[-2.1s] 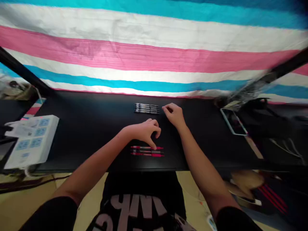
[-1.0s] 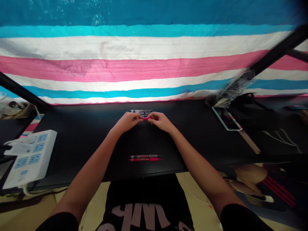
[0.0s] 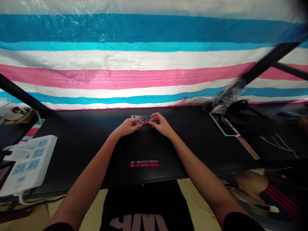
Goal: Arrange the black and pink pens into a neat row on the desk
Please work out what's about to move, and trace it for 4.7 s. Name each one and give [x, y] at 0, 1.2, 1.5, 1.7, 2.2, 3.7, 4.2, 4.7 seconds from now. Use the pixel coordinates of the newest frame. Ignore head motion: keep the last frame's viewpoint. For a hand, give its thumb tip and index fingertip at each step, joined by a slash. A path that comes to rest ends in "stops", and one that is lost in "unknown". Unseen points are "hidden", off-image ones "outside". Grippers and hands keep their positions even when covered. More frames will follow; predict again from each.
right hand: [148, 123]/[151, 120] [146, 123]/[146, 123] [153, 117]/[157, 121] [153, 119]/[157, 123] [151, 122]/[155, 123] [149, 121]/[149, 121] stops

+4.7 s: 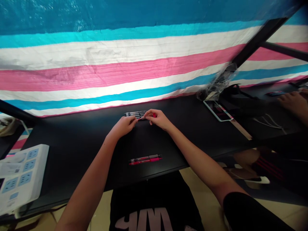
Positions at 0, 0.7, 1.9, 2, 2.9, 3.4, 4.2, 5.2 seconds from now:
pink pen: [139, 119] [137, 120] [139, 119] [140, 119] [139, 116] [141, 113] [140, 115] [140, 116]
left hand: [137, 120]/[135, 126] [138, 120]/[137, 122] [139, 120]/[138, 122] [140, 121]/[138, 124] [135, 119]/[134, 112] [134, 114]/[131, 112] [134, 119]/[134, 117] [134, 118]/[134, 118]
right hand: [145, 117]/[145, 116] [154, 103]/[150, 114] [146, 113]/[141, 118] [146, 113]/[140, 118] [147, 115]/[145, 112] [149, 110]/[149, 113] [148, 116]/[148, 113] [148, 116]/[148, 114]

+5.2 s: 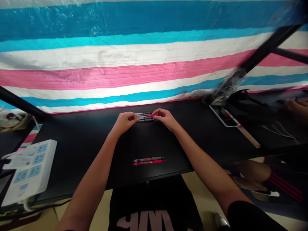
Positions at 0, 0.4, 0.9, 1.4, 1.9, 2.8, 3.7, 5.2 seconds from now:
pink pen: [144, 117] [145, 118] [145, 120] [145, 119] [146, 120] [145, 120] [134, 120] [135, 120]
left hand: [139, 119]/[139, 119] [139, 119]/[139, 119] [142, 122]/[143, 121] [140, 121]/[142, 120] [141, 122]/[142, 121] [142, 122]/[144, 121] [119, 108]/[122, 112] [122, 115]/[122, 118]
right hand: [153, 117]/[153, 115] [152, 117]/[152, 115] [148, 121]/[150, 119] [151, 119]/[152, 119] [151, 117]/[154, 122] [150, 120]/[151, 121] [149, 117]/[148, 123] [142, 124]/[144, 123]

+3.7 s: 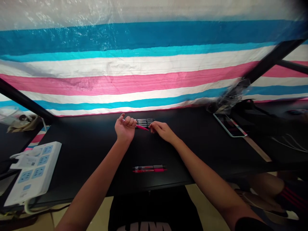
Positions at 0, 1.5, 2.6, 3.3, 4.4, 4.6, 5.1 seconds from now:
left hand: [123, 113]/[126, 118] [126, 120]/[125, 123] stops
right hand: [152, 124]/[150, 129] [145, 130]/[147, 129] stops

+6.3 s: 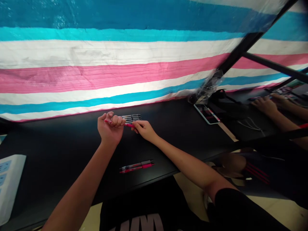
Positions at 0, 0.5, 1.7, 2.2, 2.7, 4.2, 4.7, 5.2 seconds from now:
pink pen: [122, 124] [124, 124] [129, 126] [132, 126] stops
black pen with grey grip: [136, 165] [136, 165] [136, 165] hidden hidden [133, 127] [133, 127] [130, 123]
left hand: [106, 111]/[110, 118] [113, 111]/[114, 111] [124, 132]/[121, 129] unknown
right hand: [131, 121]/[133, 131] [132, 124]/[133, 129] [139, 123]/[139, 125] unknown

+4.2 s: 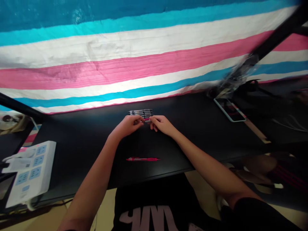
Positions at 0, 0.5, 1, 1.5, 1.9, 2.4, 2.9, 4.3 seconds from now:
right hand: [148, 121]/[148, 122] [149, 122]/[150, 122] [157, 111]/[159, 111] [154, 117]/[153, 117] [152, 116]/[152, 117] [154, 117]/[158, 117] [155, 116]/[155, 116] [153, 130]/[153, 131]

